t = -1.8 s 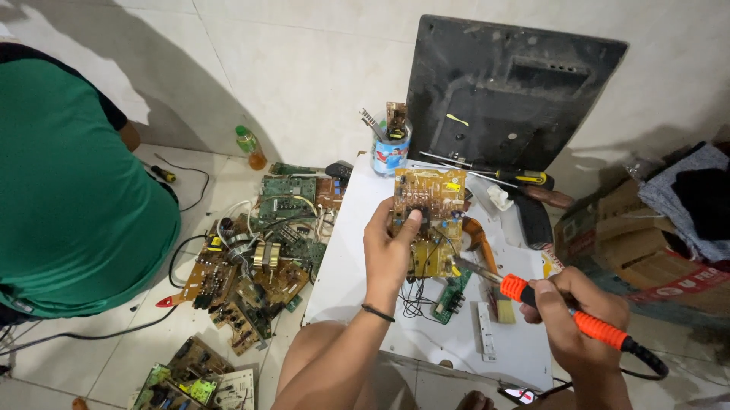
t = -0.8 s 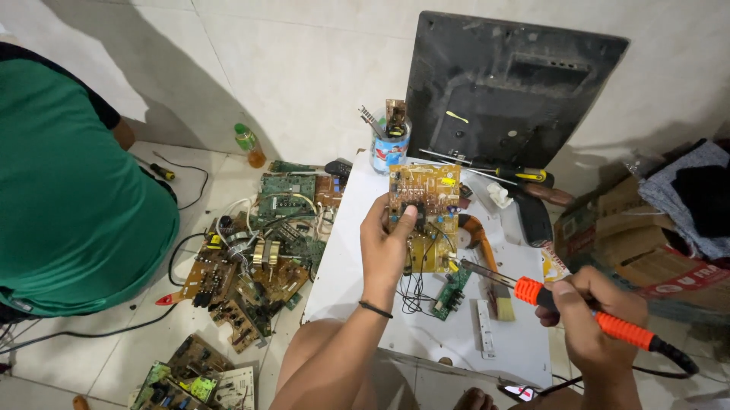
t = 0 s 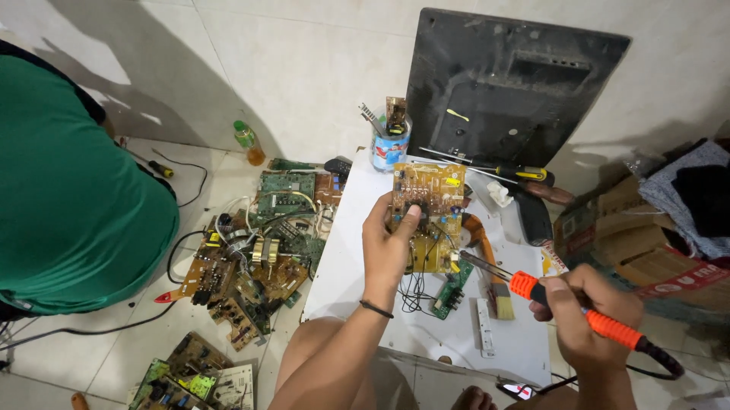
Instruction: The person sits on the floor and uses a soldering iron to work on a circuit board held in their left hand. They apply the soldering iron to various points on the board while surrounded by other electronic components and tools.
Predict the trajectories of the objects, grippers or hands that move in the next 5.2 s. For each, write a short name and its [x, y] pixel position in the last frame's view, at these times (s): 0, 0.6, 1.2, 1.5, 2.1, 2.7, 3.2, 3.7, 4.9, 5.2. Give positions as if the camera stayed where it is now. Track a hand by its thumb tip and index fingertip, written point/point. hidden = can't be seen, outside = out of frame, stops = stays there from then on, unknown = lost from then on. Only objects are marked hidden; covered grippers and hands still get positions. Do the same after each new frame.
right hand: [557, 272]/[557, 307] [554, 275]/[555, 304] [557, 281]/[562, 312] [556, 283]/[560, 313] [556, 282]/[563, 315] [557, 282]/[563, 314] [559, 285]/[566, 318] [558, 286]/[556, 310] [561, 289]/[561, 314] [561, 289]/[566, 319]

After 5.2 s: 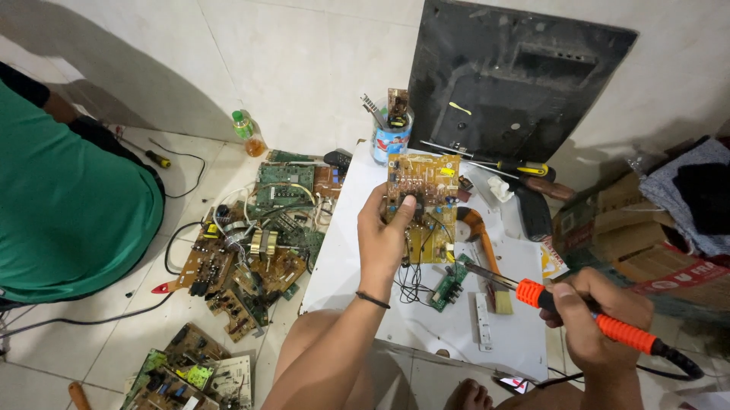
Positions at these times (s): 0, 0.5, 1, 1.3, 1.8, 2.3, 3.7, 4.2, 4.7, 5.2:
yellow-brown circuit board with black wires: [422, 208] [424, 209] [423, 210] [425, 210] [429, 212] [431, 212] [436, 216] [429, 214] stops
orange soldering iron: [563, 306] [563, 306] [560, 305] [560, 305] [561, 305] [556, 304] [546, 297] [544, 296] [545, 296] [550, 281]
left hand: [411, 198]/[397, 182] [412, 200]/[392, 183] [411, 200]/[391, 184] [413, 199]/[398, 184] [416, 201]/[400, 185] [418, 201]/[399, 184] [424, 205]/[405, 188] [417, 201]/[399, 189] stops
right hand: [564, 285]/[569, 315] [562, 283]/[565, 311] [560, 281]/[565, 312] [560, 279]/[563, 314] [561, 279]/[563, 310] [553, 277]/[554, 307] [548, 275]/[548, 305] [546, 274]/[545, 300] [547, 276]/[540, 301] [551, 257]/[555, 295]

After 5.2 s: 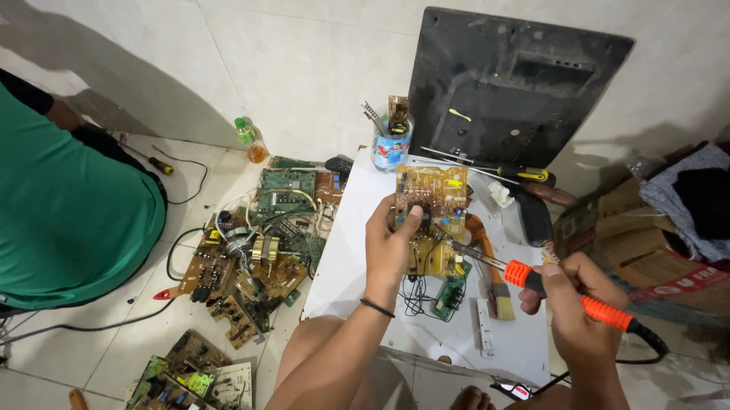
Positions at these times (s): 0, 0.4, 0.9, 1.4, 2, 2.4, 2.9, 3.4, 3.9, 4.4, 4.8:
orange soldering iron: [550, 286] [545, 282] [559, 285] [549, 286] [536, 291] [530, 293] [545, 293] [540, 291] stops
right hand: [551, 262]/[555, 299] [538, 267]/[546, 283] [557, 267]/[562, 295] [545, 266]/[554, 293] [531, 270]/[537, 298] [516, 284]/[525, 291] [539, 274]/[548, 298] [531, 274]/[539, 293] [525, 278]/[539, 297] stops

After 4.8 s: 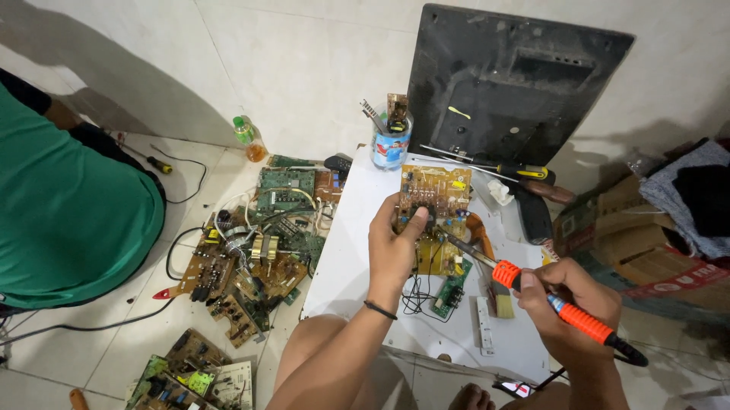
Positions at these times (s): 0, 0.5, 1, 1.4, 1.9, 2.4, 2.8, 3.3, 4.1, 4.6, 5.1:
right hand: [526, 277]/[534, 296] [522, 277]/[530, 294] [514, 280]/[519, 288] [516, 278]/[522, 293] [514, 280]/[528, 299] [512, 281]/[526, 298] [518, 282]/[524, 297] [531, 276]/[541, 297] [523, 273]/[533, 289] [534, 277]/[546, 297] [532, 272]/[536, 289]

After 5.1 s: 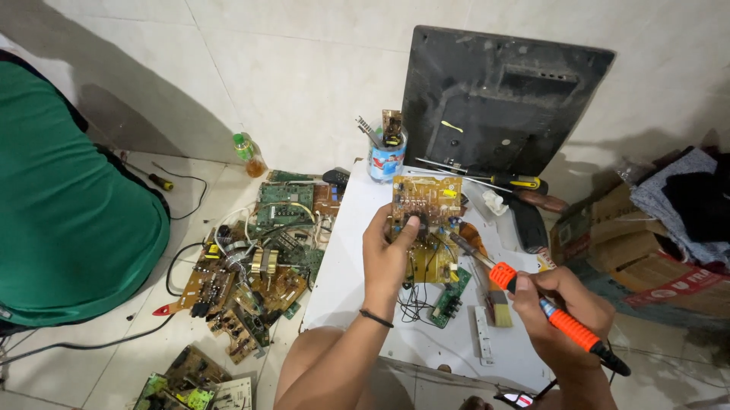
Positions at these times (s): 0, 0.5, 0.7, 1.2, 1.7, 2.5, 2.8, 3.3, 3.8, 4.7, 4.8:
yellow-brown circuit board with black wires: [425, 229] [423, 227] [423, 229] [420, 227] [393, 223] [414, 234] [414, 237] [414, 242] [407, 232] [428, 270] [430, 272]
orange soldering iron: [530, 296] [537, 299] [531, 297] [529, 300] [518, 302] [538, 291] [541, 292] [540, 307] [558, 291] [548, 308] [549, 311]
left hand: [415, 217]/[405, 204] [410, 216]/[394, 201] [412, 217]/[406, 204] [410, 219]/[407, 217] [386, 212]/[380, 214] [400, 228]/[396, 227] [397, 228]/[397, 219] [395, 233]/[394, 242] [392, 222]/[386, 216] [413, 262]/[397, 249] [419, 264]/[401, 250]
right hand: [523, 279]/[528, 296] [527, 283]/[534, 305] [522, 282]/[533, 301] [526, 283]/[528, 307] [514, 288]/[520, 290] [532, 278]/[527, 291] [538, 274]/[537, 293] [537, 284]/[534, 306] [560, 266]/[553, 290] [547, 286]/[545, 312] [547, 287]/[544, 313]

